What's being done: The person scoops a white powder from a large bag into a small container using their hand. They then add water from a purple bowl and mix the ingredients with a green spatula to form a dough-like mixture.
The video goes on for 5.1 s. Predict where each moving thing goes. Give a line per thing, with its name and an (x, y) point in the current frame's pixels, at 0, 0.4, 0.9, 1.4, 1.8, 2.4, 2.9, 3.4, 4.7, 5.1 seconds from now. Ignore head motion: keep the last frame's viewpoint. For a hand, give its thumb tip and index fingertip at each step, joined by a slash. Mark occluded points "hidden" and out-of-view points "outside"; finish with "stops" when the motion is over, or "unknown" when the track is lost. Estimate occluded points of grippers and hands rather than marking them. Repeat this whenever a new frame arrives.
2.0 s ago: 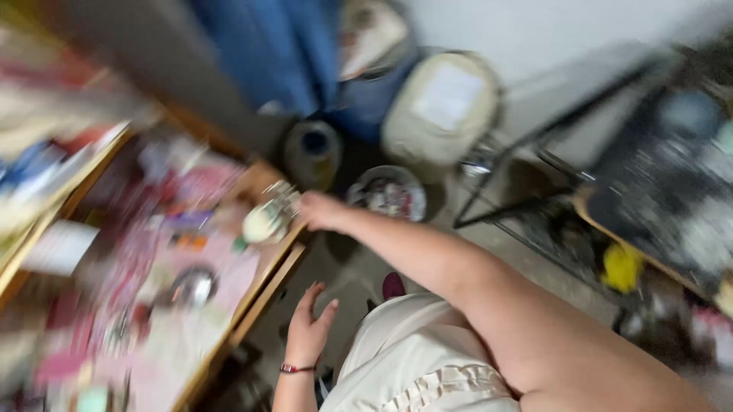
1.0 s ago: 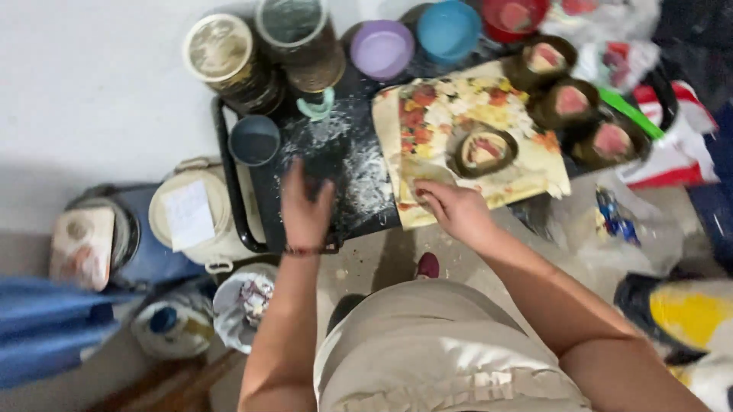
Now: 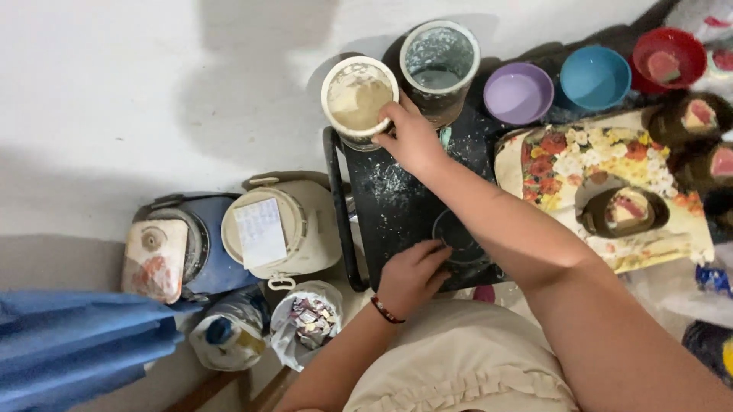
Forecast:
tall white-rimmed canister of cream powder: (361, 103) (496, 167) outside outside outside outside outside outside outside outside
left hand: (446, 268)/(450, 248) (470, 240)/(460, 199) outside outside outside outside outside outside outside outside
right hand: (376, 135)/(382, 118) (531, 220)/(545, 202) outside outside outside outside outside outside outside outside

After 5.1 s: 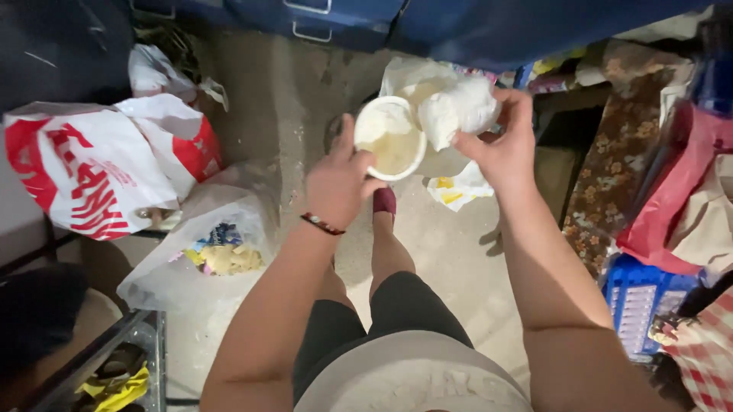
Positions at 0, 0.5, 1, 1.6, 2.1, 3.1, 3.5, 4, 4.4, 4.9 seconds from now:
tall white-rimmed canister of cream powder: (387, 137) (422, 154) (432, 165) (373, 210) (357, 200) (365, 175) (426, 131) (457, 151) (458, 161) (391, 196)
clear cut plastic bottle scoop: (458, 111) (467, 160) (520, 129) (460, 144) (445, 148) (427, 125) (491, 109) (520, 144) (597, 117) (465, 95)
left hand: (382, 181)/(365, 165) (426, 210)/(409, 187) (413, 212)/(398, 197) (371, 245)/(355, 237) (355, 230)/(342, 224) (358, 214)/(343, 199) (416, 180)/(404, 160) (457, 209)/(440, 185) (433, 202)/(419, 202) (377, 238)/(360, 227)
right hand: (456, 136)/(498, 96) (467, 197)/(457, 205) (497, 186)/(551, 170) (408, 134)/(435, 108) (392, 125)/(401, 108) (435, 135)/(450, 119) (482, 148)/(525, 136) (518, 189)/(514, 199) (558, 179)/(600, 188) (464, 123)/(491, 101)

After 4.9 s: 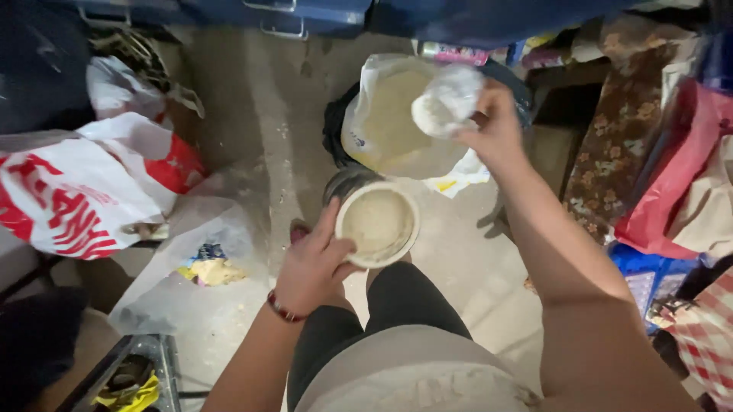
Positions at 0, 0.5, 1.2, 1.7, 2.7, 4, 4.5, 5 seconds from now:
tall white-rimmed canister of cream powder: (373, 217) (354, 214) (345, 204) (396, 156) (404, 214) outside outside outside
clear cut plastic bottle scoop: (448, 101) (422, 117) (401, 130) (469, 124) (538, 116) hidden hidden hidden
left hand: (363, 262)/(343, 255) (354, 247)/(337, 242) (335, 239)/(327, 235) (393, 206)/(369, 192) (397, 268)/(369, 256) outside outside outside
right hand: (448, 132)/(477, 107) (415, 98)/(420, 88) (397, 138)/(411, 121) (473, 174)/(516, 162) (531, 160)/(584, 155) (393, 216)/(401, 201) (183, 403)/(174, 391) outside

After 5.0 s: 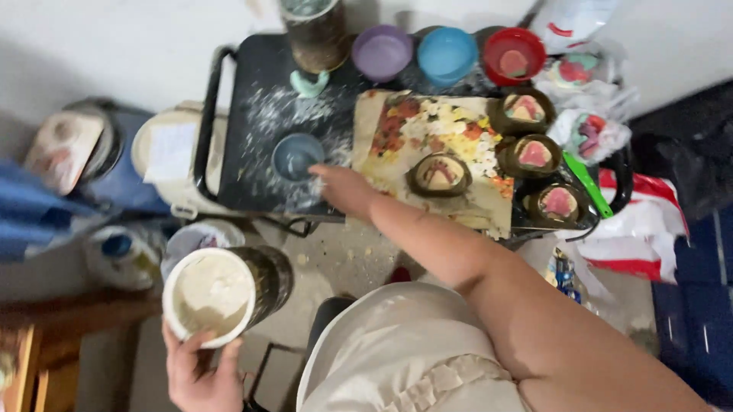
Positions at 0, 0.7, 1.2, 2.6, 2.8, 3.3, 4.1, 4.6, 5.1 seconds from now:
tall white-rimmed canister of cream powder: (223, 293) (242, 151) (253, 150) (265, 149) (268, 147) (268, 147) (268, 143) (279, 152) (280, 154)
green spatula: (588, 184) (588, 184) (588, 184) (320, 145) (336, 154) (352, 164) (359, 173) (339, 166) (352, 167)
left hand: (238, 336)/(212, 336) (226, 186)/(212, 164) (233, 183)/(223, 161) (253, 186)/(236, 161) (258, 181)/(242, 154) (263, 185)/(243, 156) (260, 178)/(245, 153) (273, 189)/(255, 162) (273, 192)/(255, 166)
right hand: (323, 188)/(308, 170) (532, 166)/(535, 155) (599, 215)/(609, 217) (306, 143)/(301, 132) (324, 138)/(320, 134) (346, 143)/(342, 143) (349, 194)/(350, 186) (328, 152)/(322, 149) (343, 146)/(338, 147)

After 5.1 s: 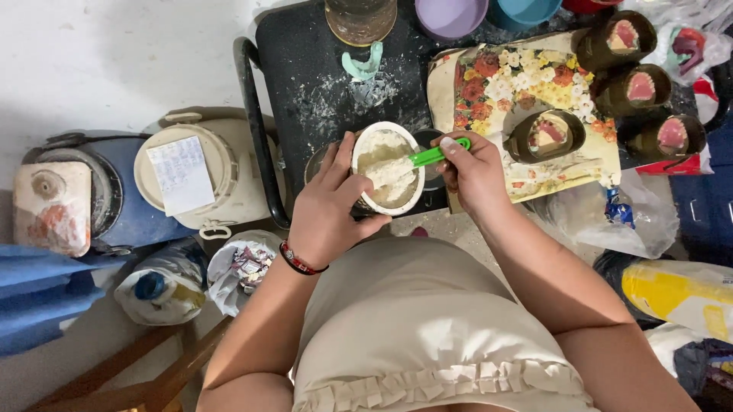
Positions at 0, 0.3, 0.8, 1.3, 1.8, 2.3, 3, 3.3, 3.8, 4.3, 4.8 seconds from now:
tall white-rimmed canister of cream powder: (386, 169) (384, 165) (368, 157) (388, 169) (388, 171) (361, 160) (368, 165) (370, 165) (387, 172) (387, 170) (343, 161)
green spatula: (435, 153) (463, 142) (444, 158) (415, 162) (432, 157) (484, 145) (462, 165) (469, 168) (412, 169) (434, 166) (464, 165)
left hand: (386, 213)/(367, 192) (384, 209)/(364, 187) (371, 196)/(349, 175) (388, 213)/(370, 191) (386, 214)/(370, 192) (364, 202)/(342, 185) (371, 208)/(348, 186) (374, 209)/(352, 189) (385, 216)/(369, 195) (388, 215)/(370, 195) (344, 203)/(320, 186)
right hand: (447, 139)/(436, 141) (489, 127)/(482, 128) (465, 192)/(460, 181) (422, 155)/(415, 151) (443, 144)/(435, 141) (505, 139)/(499, 132) (469, 167)/(463, 160) (475, 172)/(474, 159) (422, 166)/(413, 155) (452, 148)/(445, 145) (466, 169)/(460, 158)

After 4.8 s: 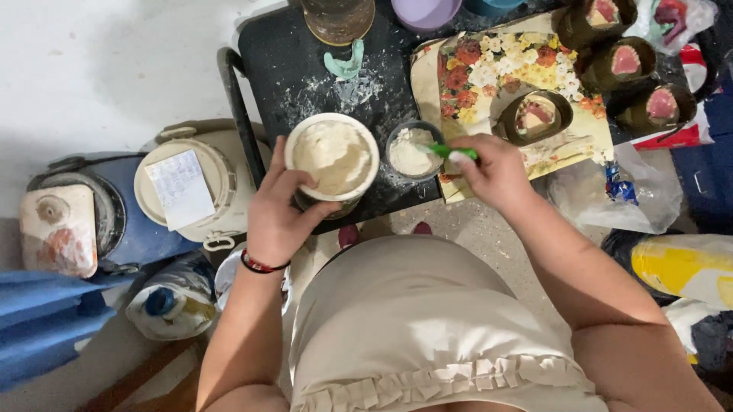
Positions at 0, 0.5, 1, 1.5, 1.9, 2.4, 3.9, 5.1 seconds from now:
tall white-rimmed canister of cream powder: (332, 160) (255, 52) (242, 28) stops
small dark blue-grey mixing bowl: (415, 151) (415, 151) (415, 151) (413, 155) (398, 138) (397, 140) (397, 140) (406, 153)
green spatula: (446, 151) (437, 149) (437, 149) (437, 149) (437, 149) (437, 149) (437, 149) (423, 159)
purple plastic bowl: (426, 9) (426, 9) outside (462, 31) (459, 99) (450, 107) outside (421, 5)
left hand: (336, 202)/(310, 186) (269, 85)/(238, 81) (286, 85)/(181, 44) (389, 173)/(383, 145) (375, 147)/(372, 118) (370, 180)/(358, 144) (352, 205)/(355, 186) (415, 187)/(397, 119)
right hand: (455, 158)/(447, 147) (473, 145)/(469, 123) (420, 37)/(429, 29) (474, 90)/(486, 74) (469, 147)/(481, 126) (467, 151)/(475, 132) (425, 37)/(442, 30) (420, 179)/(409, 167)

